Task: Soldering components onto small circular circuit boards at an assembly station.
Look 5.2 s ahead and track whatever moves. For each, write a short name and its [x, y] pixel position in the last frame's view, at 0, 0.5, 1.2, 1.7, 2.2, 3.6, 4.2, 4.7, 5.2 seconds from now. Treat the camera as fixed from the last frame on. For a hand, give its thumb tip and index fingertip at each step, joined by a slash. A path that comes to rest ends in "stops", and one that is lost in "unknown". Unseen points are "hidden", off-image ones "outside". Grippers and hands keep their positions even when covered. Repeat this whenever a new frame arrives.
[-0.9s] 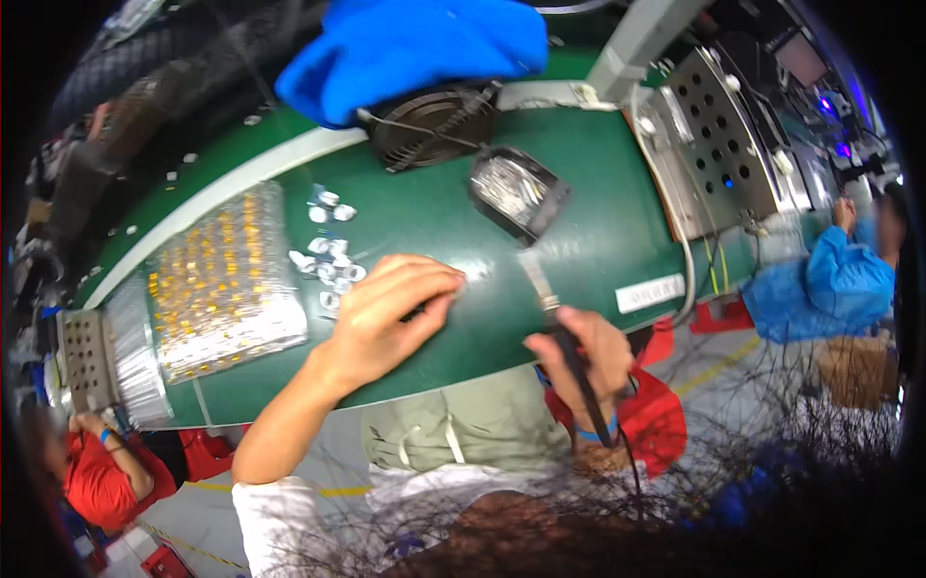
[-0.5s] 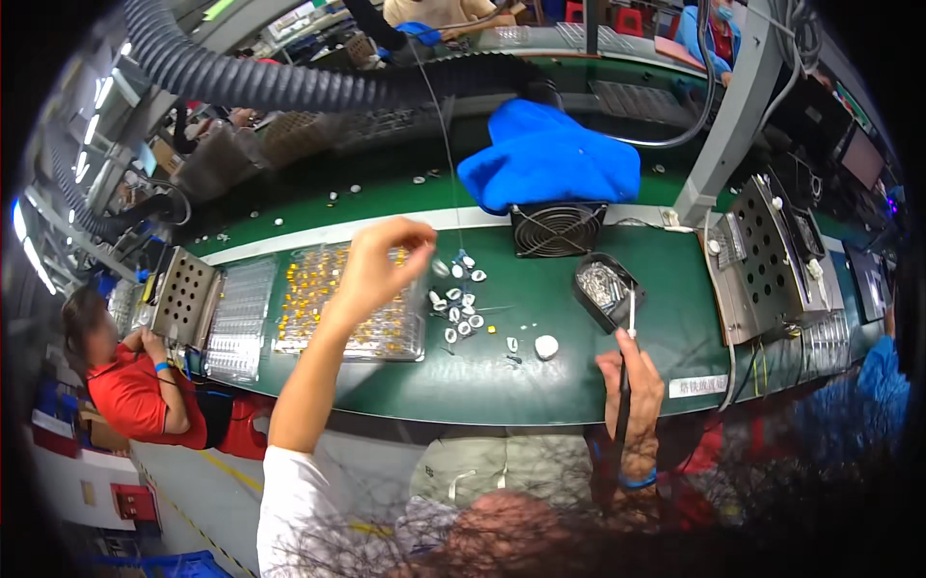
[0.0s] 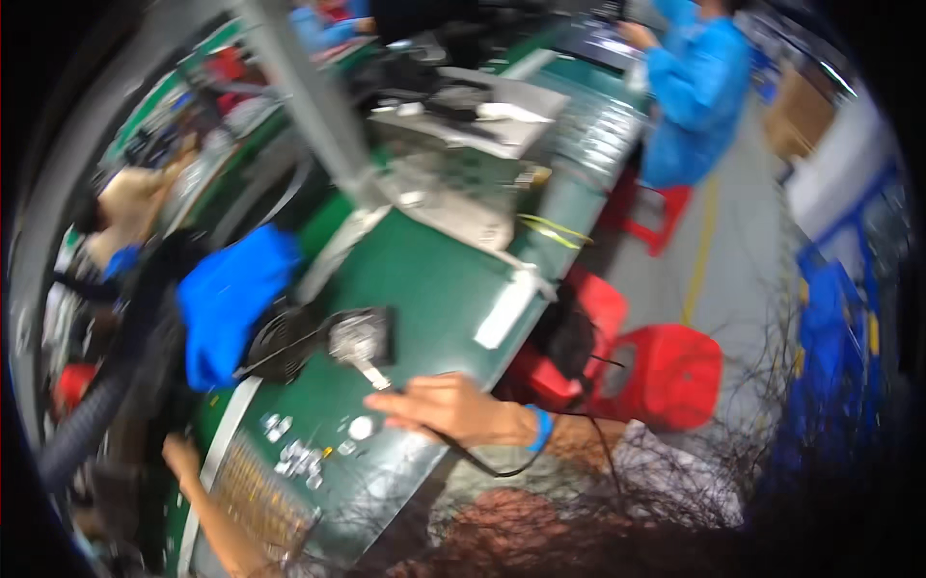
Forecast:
soldering iron with black handle: [408, 406] [416, 417] [421, 412] [403, 412] [420, 409] [456, 440] stops
small blue circuit board with white cap: hidden [168, 416] [372, 435] [371, 435] [378, 427] [371, 437] stops
left hand: [186, 437]/[178, 430] [172, 438]/[165, 425] [354, 436]/[353, 420] [361, 430]/[353, 408] [257, 552]/[244, 542] [360, 427]/[360, 412] [364, 432]/[361, 421] stops
right hand: [397, 425]/[371, 395] [392, 419]/[371, 385] [398, 425]/[378, 398] [404, 435]/[366, 427] [407, 424]/[380, 414] [435, 455]/[428, 424] [436, 454]/[419, 435] [436, 455]/[419, 436] [438, 459]/[432, 429]

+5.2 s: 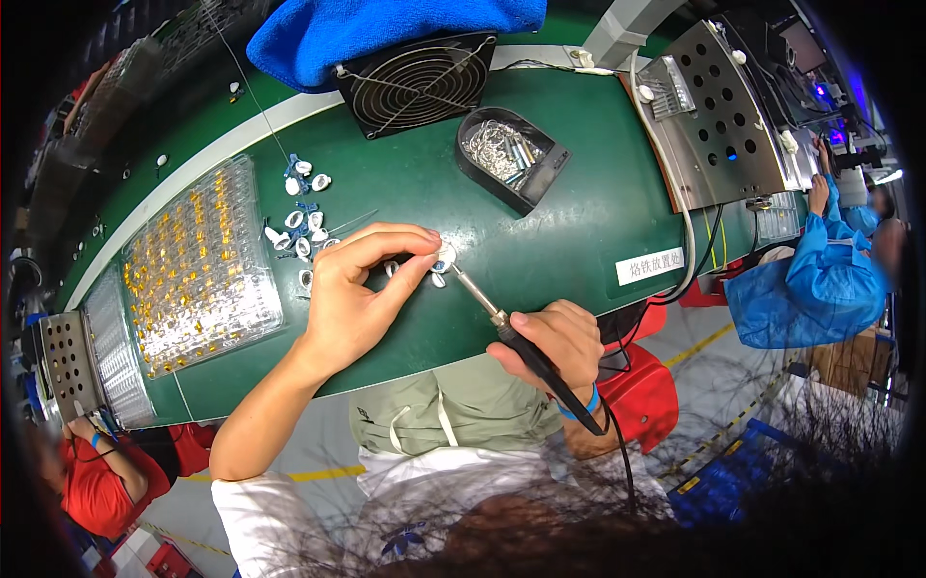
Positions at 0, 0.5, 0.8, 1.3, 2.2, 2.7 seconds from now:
soldering iron with black handle: [519, 344] [518, 342] [514, 342] [512, 341] [561, 308] [536, 265]
left hand: [425, 261]/[430, 244] [422, 267]/[427, 220] [422, 267]/[427, 219] [424, 267]/[427, 221] [427, 266]/[437, 241] [219, 115]/[216, 100]
right hand: [482, 348]/[514, 315] [482, 344]/[511, 315] [481, 343]/[506, 315] [480, 343]/[506, 315] [516, 308]/[545, 272] [497, 265]/[509, 227]

